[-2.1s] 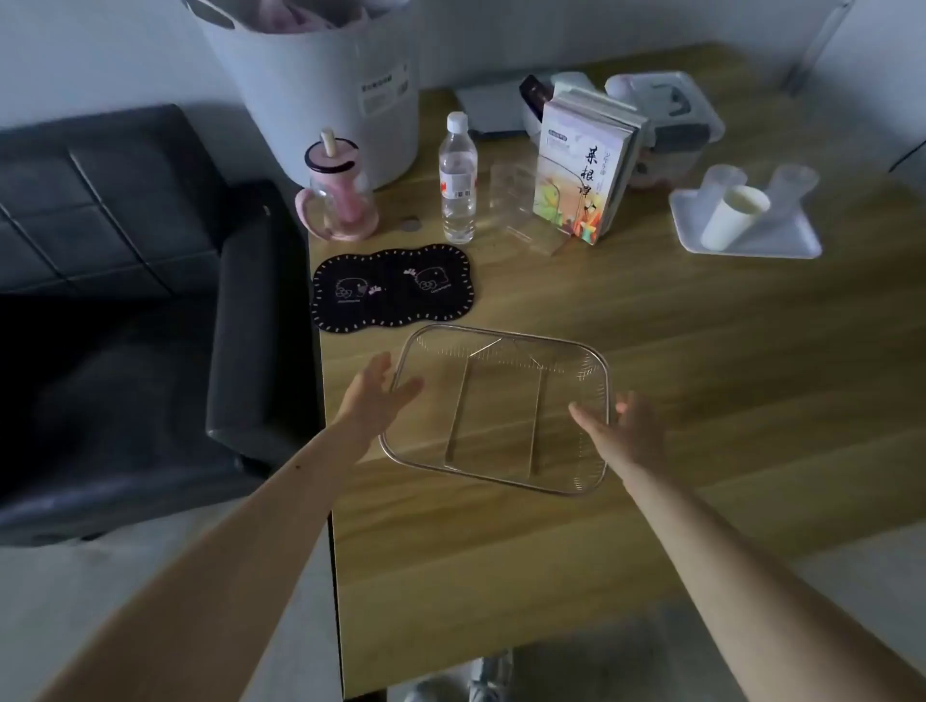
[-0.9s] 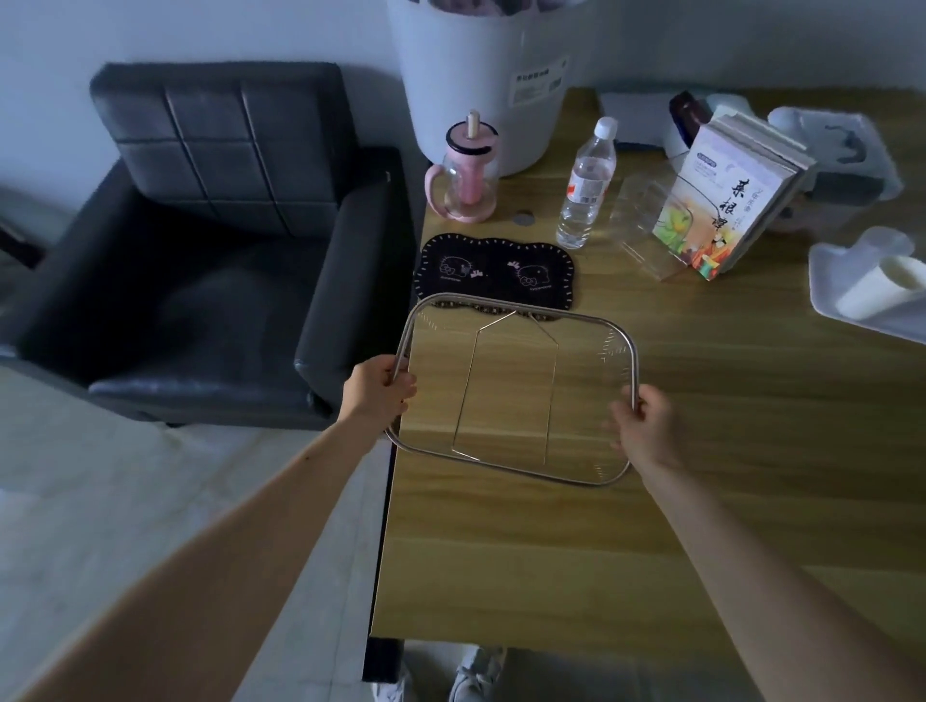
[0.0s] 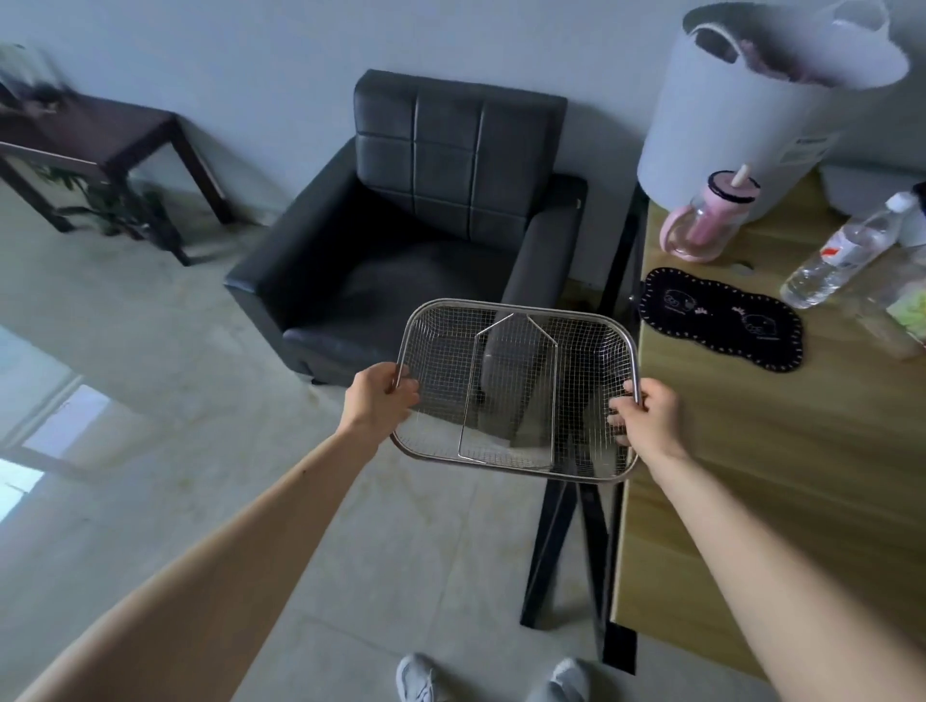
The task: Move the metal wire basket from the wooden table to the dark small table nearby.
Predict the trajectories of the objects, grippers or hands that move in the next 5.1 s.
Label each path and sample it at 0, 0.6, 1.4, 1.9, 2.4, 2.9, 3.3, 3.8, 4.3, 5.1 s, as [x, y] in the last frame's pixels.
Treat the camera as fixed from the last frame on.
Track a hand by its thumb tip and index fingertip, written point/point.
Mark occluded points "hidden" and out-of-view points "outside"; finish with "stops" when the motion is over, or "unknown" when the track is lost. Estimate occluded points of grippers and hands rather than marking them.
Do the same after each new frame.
metal wire basket: [514, 391] [332, 335] [152, 265] [89, 226] [49, 181] outside outside outside outside outside
left hand: [409, 388]/[408, 379] [229, 351]/[227, 342] [44, 282]/[48, 277] outside/[0, 238] outside outside outside outside outside outside
right hand: [613, 399]/[614, 388] [426, 322]/[425, 315] [243, 250]/[241, 246] [177, 214]/[174, 209] [131, 169]/[129, 171] [79, 151]/[66, 145] [64, 124]/[63, 120] [44, 101]/[43, 97] [29, 93]/[28, 89] [39, 73]/[44, 75]

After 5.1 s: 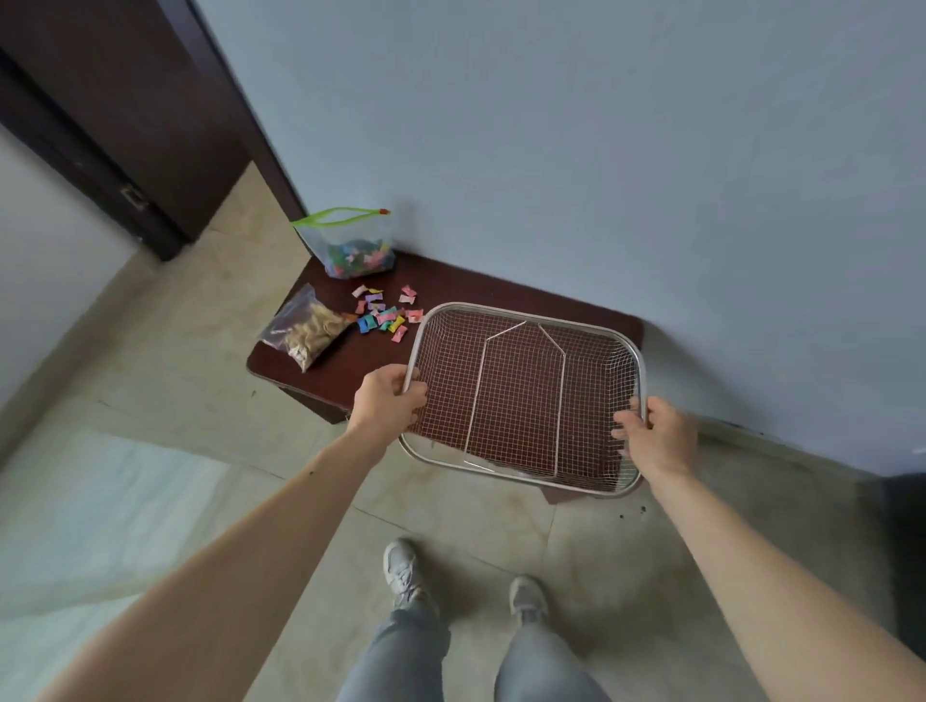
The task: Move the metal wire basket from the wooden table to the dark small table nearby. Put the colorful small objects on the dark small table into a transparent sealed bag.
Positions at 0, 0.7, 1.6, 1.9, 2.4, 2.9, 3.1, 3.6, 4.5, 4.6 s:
metal wire basket: [522, 400] [524, 365] [539, 368] [539, 367] [547, 366] stops
left hand: [423, 390]/[419, 378] [453, 326]/[459, 314] [490, 329]/[491, 316] [490, 327]/[491, 317] [482, 315]/[474, 301] [432, 296]/[424, 284] [394, 279]/[389, 270] [314, 206]/[312, 201] [326, 211]/[325, 213] [326, 206]/[323, 211]
right hand: [623, 411]/[624, 409] [597, 394]/[599, 395] [593, 400]/[596, 403] [591, 398]/[597, 402] [573, 378]/[602, 382] [505, 319]/[528, 313] [458, 287]/[478, 279] [361, 216]/[379, 223] [367, 225]/[362, 235] [369, 226]/[363, 234]

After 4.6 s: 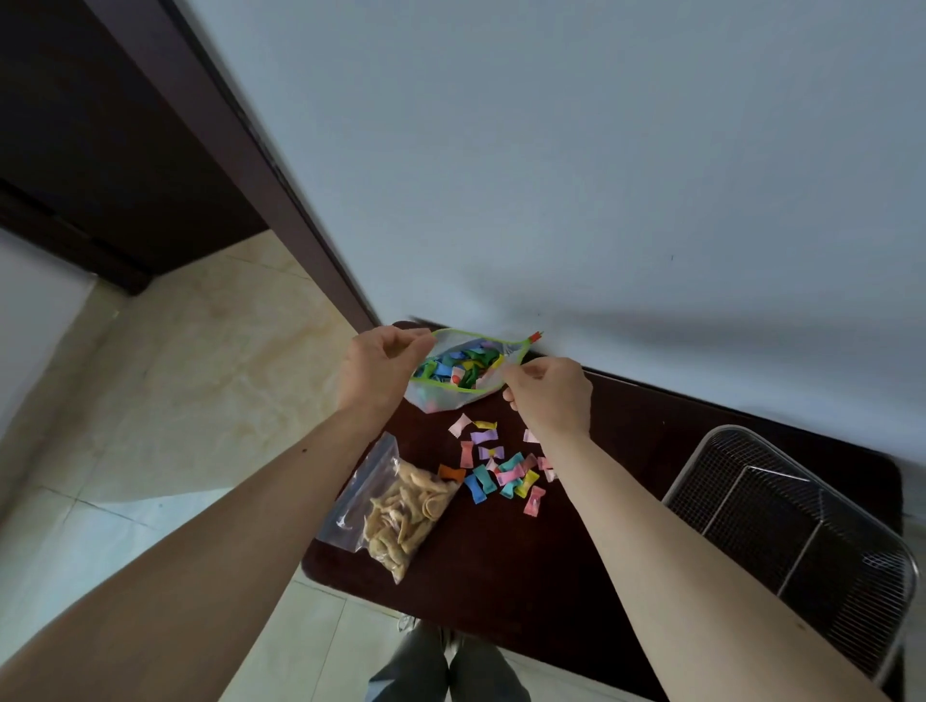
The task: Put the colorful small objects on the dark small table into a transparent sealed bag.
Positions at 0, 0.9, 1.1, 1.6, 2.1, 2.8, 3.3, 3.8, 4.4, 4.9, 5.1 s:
clear bag with green zipper: [460, 369] [485, 369] [483, 368] [483, 368] [486, 376] [491, 386] [489, 383] [488, 381] [489, 374] [479, 367] [478, 368]
larger handful of colorful wrapped candies: [499, 465] [499, 465] [499, 465] [507, 456] [519, 461] [528, 365] [508, 376] [477, 387] stops
small handful of mostly pink wrapped candies: [534, 482] [534, 482] [534, 482] [534, 482] [534, 482] [534, 482] [534, 482] [534, 482] [534, 482] [503, 475] [503, 475]
left hand: [433, 335]/[432, 349] [457, 348]/[447, 367] [462, 346]/[451, 367] [461, 347]/[452, 366] [477, 360]/[457, 379] [475, 366]/[469, 391] [468, 359]/[468, 383] [467, 355]/[464, 379] [452, 351]/[450, 374] [439, 345]/[437, 364] [440, 345]/[438, 365]
right hand: [509, 365]/[503, 383] [476, 510]/[523, 425] [468, 509]/[494, 416] [481, 459]/[488, 448] [504, 440]/[511, 454] [544, 316]/[537, 339] [520, 333]/[512, 349] [518, 334]/[513, 321] [540, 410]/[548, 394] [445, 465]/[456, 434] [447, 465]/[456, 440]

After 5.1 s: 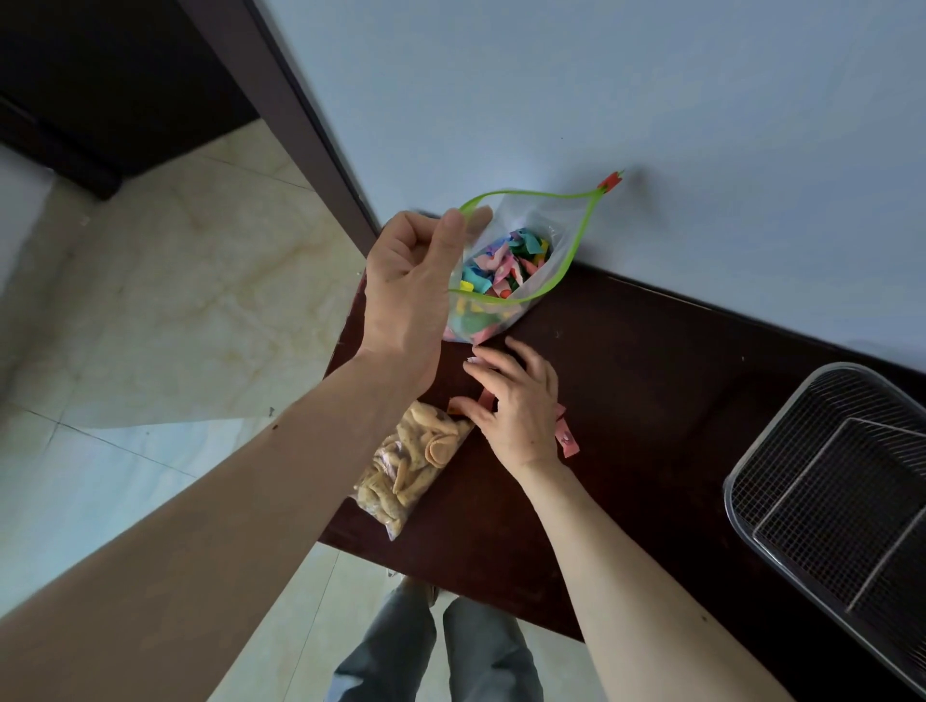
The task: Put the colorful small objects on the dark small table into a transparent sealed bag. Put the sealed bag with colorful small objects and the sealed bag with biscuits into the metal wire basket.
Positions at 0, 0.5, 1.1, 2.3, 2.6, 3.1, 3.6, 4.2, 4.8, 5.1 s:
clear bag with green zipper: [508, 263] [522, 268] [527, 270] [576, 313] [587, 331] [576, 331] [567, 325] [540, 306] [544, 304] [549, 308]
small handful of mostly pink wrapped candies: [527, 417] [539, 413] [541, 413] [697, 288] [658, 299] [587, 328] [587, 328] hidden hidden hidden
left hand: [454, 217]/[450, 247] [469, 231]/[465, 259] [476, 240]/[473, 268] [528, 282]/[518, 316] [562, 295]/[551, 332] [542, 286]/[537, 319] [528, 277]/[511, 313] [496, 233]/[491, 251] [634, 252]/[629, 234] [627, 256]/[625, 260]
right hand: [457, 401]/[470, 371] [526, 408]/[539, 392] [504, 410]/[527, 403] [751, 200]/[703, 292] [719, 215]/[651, 289] [709, 251]/[610, 270] [722, 215]/[662, 232] [636, 283]/[652, 250] [630, 271]/[663, 245] [639, 282]/[676, 260]

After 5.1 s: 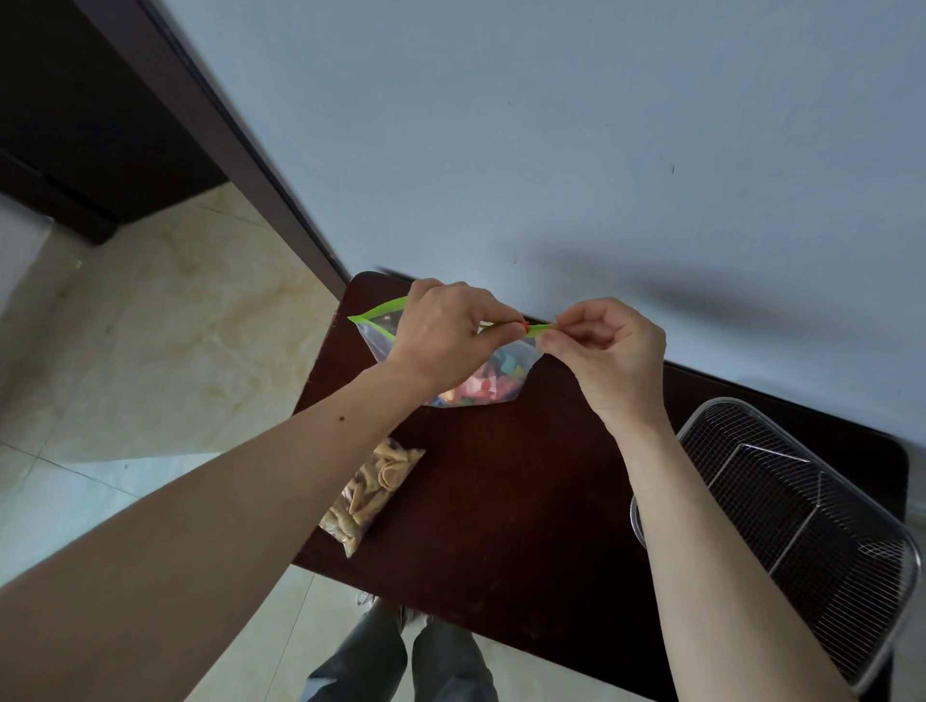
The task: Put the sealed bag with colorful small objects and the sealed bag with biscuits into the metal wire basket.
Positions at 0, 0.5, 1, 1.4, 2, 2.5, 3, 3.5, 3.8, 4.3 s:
clear bag with green zipper: [466, 358] [473, 363] [474, 371] [486, 368] [488, 368] [541, 379] [748, 456] [750, 472] [746, 473] [765, 479]
left hand: [522, 319]/[525, 320] [444, 319]/[449, 315] [451, 333]/[452, 327] [410, 326]/[415, 322] [401, 325]/[397, 331] [486, 308]/[481, 317] [788, 415]/[765, 413] [816, 451]/[805, 448] [824, 474]/[809, 454] [819, 486]/[797, 440]
right hand: [535, 337]/[555, 324] [545, 336]/[558, 322] [498, 341]/[502, 337] [526, 339]/[530, 340] [527, 372]/[530, 355] [624, 396]/[627, 391] [917, 539]/[910, 530] [906, 547]/[913, 545] [902, 559]/outside outside

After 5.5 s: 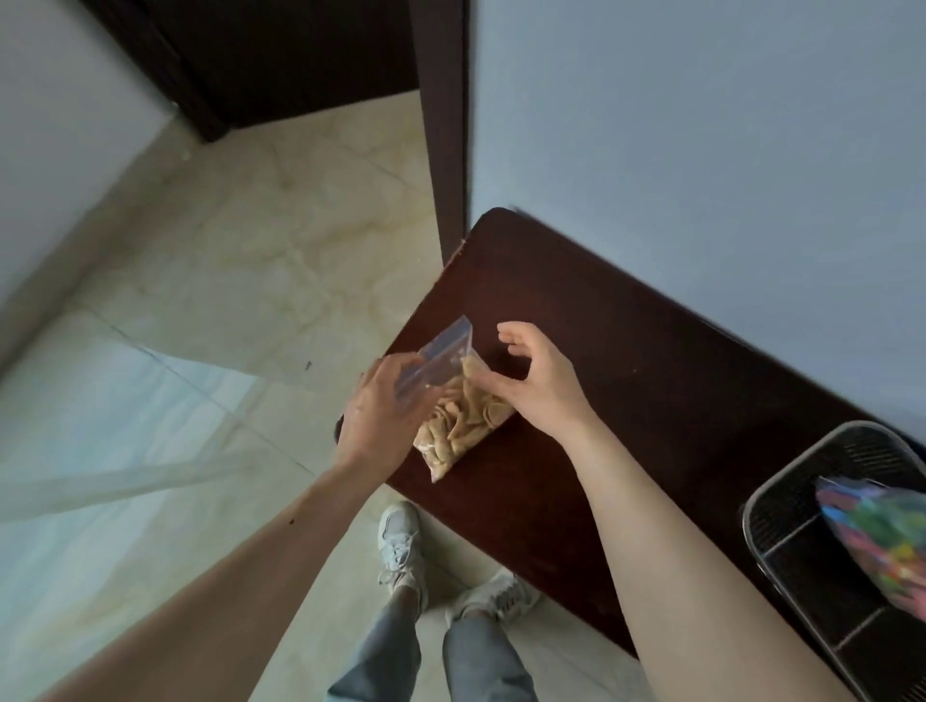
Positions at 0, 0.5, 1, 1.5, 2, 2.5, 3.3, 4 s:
metal wire basket: [854, 557] [854, 557] [854, 557] [854, 557] [854, 557] [854, 557] [845, 549] [748, 460]
clear bag of biscuits: [451, 401] [455, 401] [571, 404] [785, 506] [894, 607] [889, 608] [847, 570] [847, 570]
left hand: [434, 387]/[419, 358] [428, 396]/[414, 359] [552, 384]/[532, 334] [787, 475]/[784, 420] [899, 577]/[913, 543] [897, 587]/[908, 533] [817, 560]/[762, 444] [678, 449]/[631, 388]
right hand: [470, 377]/[494, 330] [467, 385]/[479, 352] [601, 400]/[618, 374] [825, 519]/[865, 507] outside [907, 633]/outside [877, 633]/outside [814, 540]/[891, 550]

